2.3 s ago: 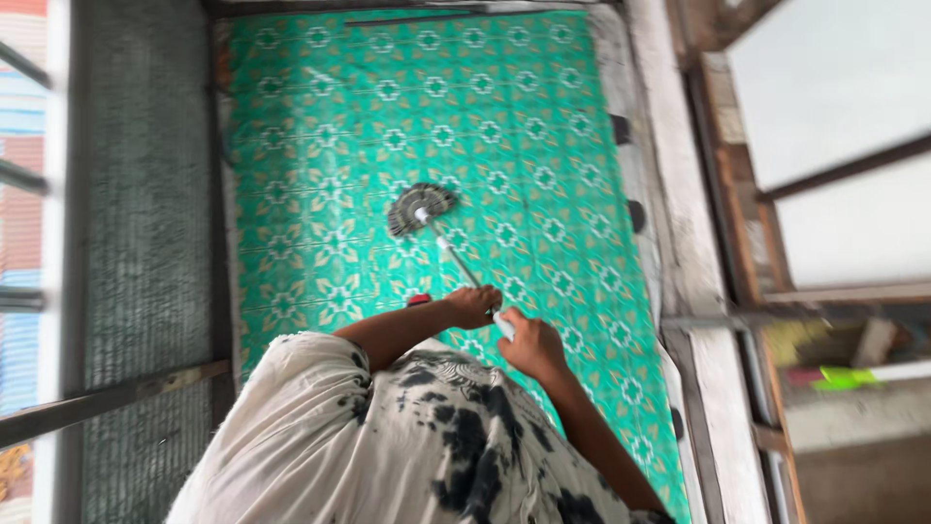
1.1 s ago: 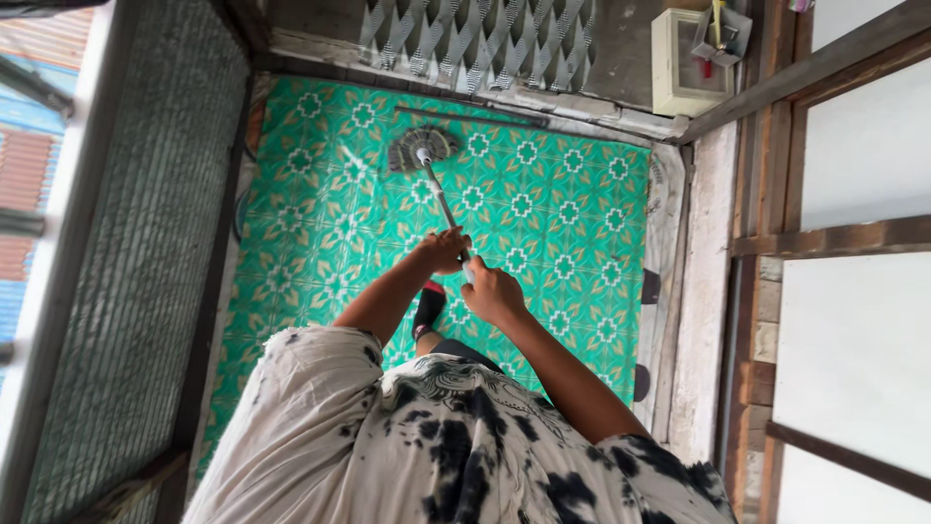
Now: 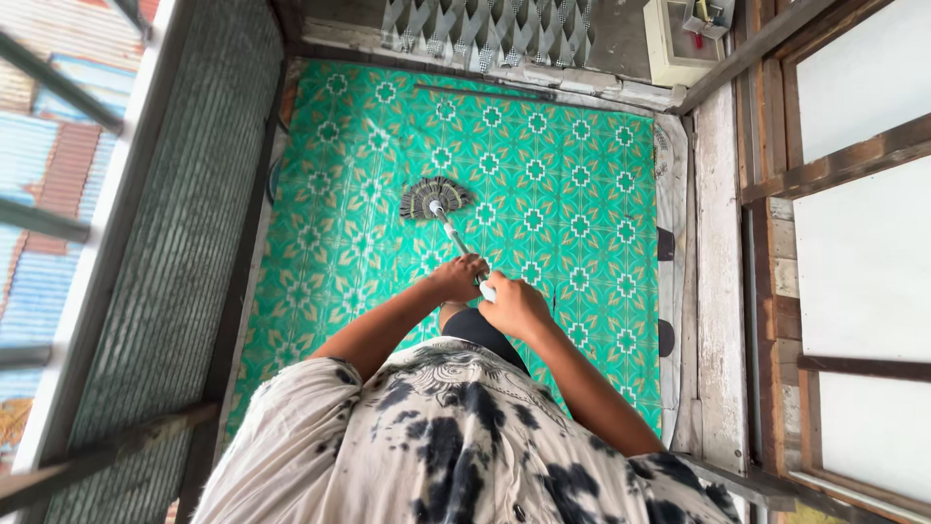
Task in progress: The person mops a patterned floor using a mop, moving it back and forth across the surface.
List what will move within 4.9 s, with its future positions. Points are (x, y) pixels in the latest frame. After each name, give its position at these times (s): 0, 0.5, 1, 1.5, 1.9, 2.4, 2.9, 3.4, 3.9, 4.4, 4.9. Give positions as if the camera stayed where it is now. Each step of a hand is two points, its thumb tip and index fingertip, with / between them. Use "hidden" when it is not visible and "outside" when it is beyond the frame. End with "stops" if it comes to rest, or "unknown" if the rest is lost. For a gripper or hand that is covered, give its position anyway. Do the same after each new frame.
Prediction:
grey string mop: (449, 230) (431, 375) outside outside (414, 476) (418, 285) (433, 157) (444, 101) (435, 163) (392, 310) (360, 491)
left hand: (487, 291)/(488, 270) (472, 438)/(472, 407) outside outside outside/(461, 522) (441, 357)/(452, 340) (458, 229)/(463, 216) (471, 161)/(474, 151) (470, 216)/(471, 203) (434, 359)/(438, 336) outside/(417, 507)
right hand: (486, 304)/(491, 286) (467, 484)/(474, 459) outside outside outside (428, 401)/(444, 380) (456, 239)/(466, 224) (476, 161)/(482, 147) (470, 212)/(477, 204) (412, 393)/(426, 377) outside

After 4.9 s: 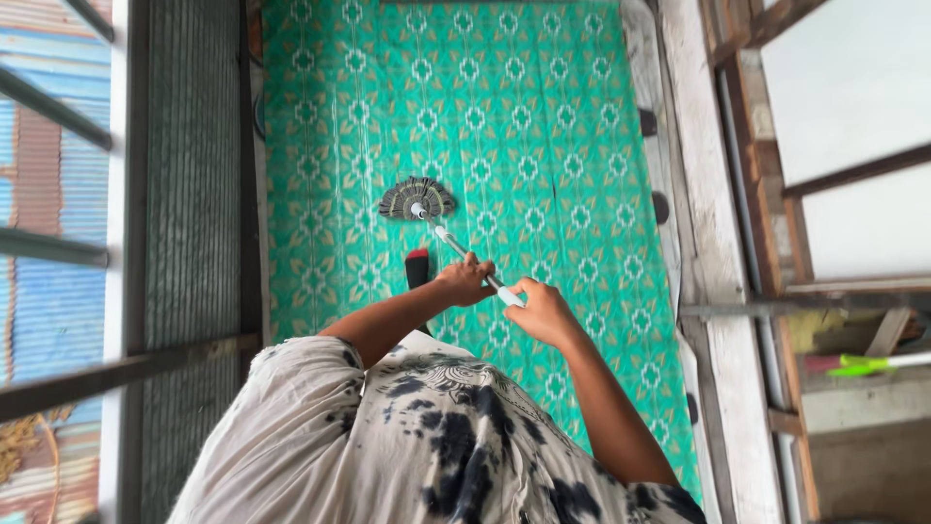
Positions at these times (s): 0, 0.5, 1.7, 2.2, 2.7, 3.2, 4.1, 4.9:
grey string mop: (442, 234) (432, 277) (329, 39) outside outside outside (394, 182) (428, 227)
left hand: (497, 294)/(489, 269) (489, 353)/(482, 323) (370, 125)/(369, 97) (366, 25)/(357, 4) outside outside (447, 223)/(450, 212) (457, 302)/(462, 297)
right hand: (508, 313)/(512, 297) (504, 390)/(506, 365) (358, 109)/(365, 95) (357, 0)/outside outside outside (458, 187)/(461, 212) (480, 307)/(470, 318)

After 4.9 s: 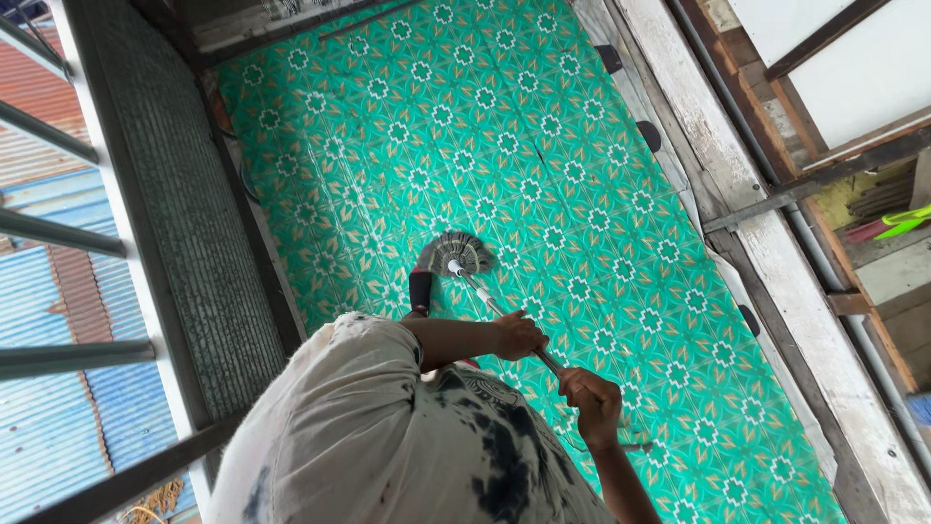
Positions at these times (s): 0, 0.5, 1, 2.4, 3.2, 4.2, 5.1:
grey string mop: (483, 295) (431, 179) (414, 50) outside (511, 167) (554, 214) outside
left hand: (533, 357)/(536, 349) (482, 248)/(484, 229) (451, 150)/(450, 123) (415, 77)/(410, 68) (482, 261)/(480, 253) (560, 303)/(559, 298) (489, 86)/(490, 87)
right hand: (579, 384)/(571, 399) (496, 247)/(497, 258) (478, 104)/(474, 112) (460, 0)/(466, 17) (587, 205)/(587, 222) (619, 296)/(613, 292) (524, 32)/(519, 34)

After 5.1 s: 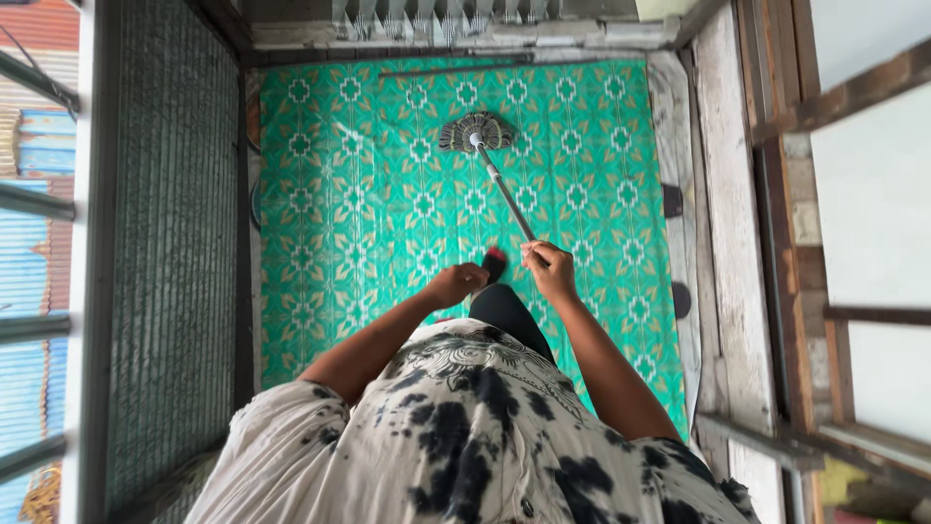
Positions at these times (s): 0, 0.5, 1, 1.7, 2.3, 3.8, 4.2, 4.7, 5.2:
grey string mop: (493, 173) (488, 87) (493, 86) (541, 236) (599, 466) (567, 187) (552, 104) (543, 42) (551, 63)
left hand: (481, 279)/(485, 275) (493, 186)/(495, 184) (480, 184)/(483, 180) (494, 333)/(496, 324) outside (525, 272)/(525, 265) (509, 212)/(513, 211) (510, 125)/(514, 125) (516, 147)/(519, 143)
right hand: (529, 252)/(524, 250) (529, 142)/(526, 143) (533, 123)/(531, 132) (585, 289)/(579, 295) outside (611, 253)/(606, 255) (604, 167)/(598, 170) (584, 89)/(578, 95) (595, 107)/(591, 114)

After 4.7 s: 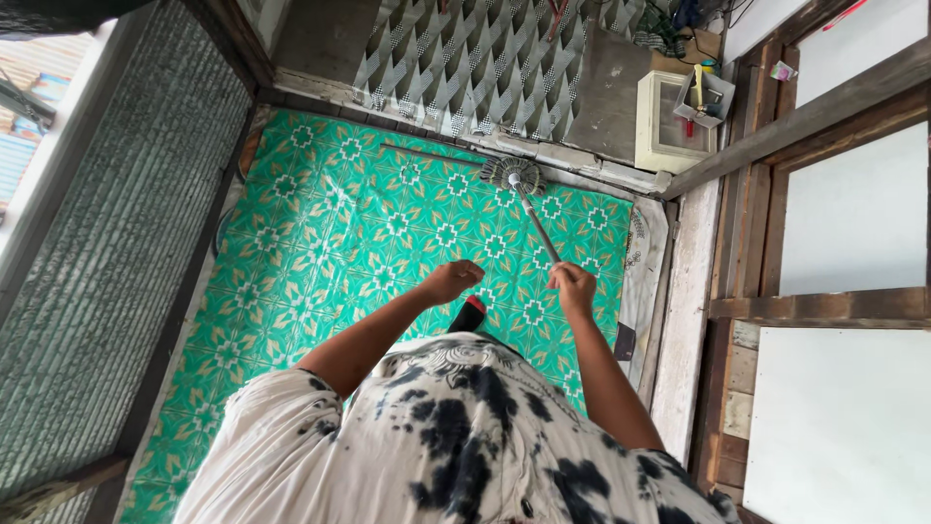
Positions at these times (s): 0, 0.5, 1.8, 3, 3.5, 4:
grey string mop: (528, 210) (531, 232) outside (541, 412) (550, 295) (554, 270)
left hand: (476, 278)/(481, 276) (476, 303)/(481, 296) outside (435, 490)/(444, 481) (474, 359)/(479, 358) (485, 318)/(489, 318)
right hand: (557, 267)/(550, 270) (563, 288)/(558, 292) outside outside/(565, 489) (570, 393)/(577, 369) (590, 354)/(588, 329)

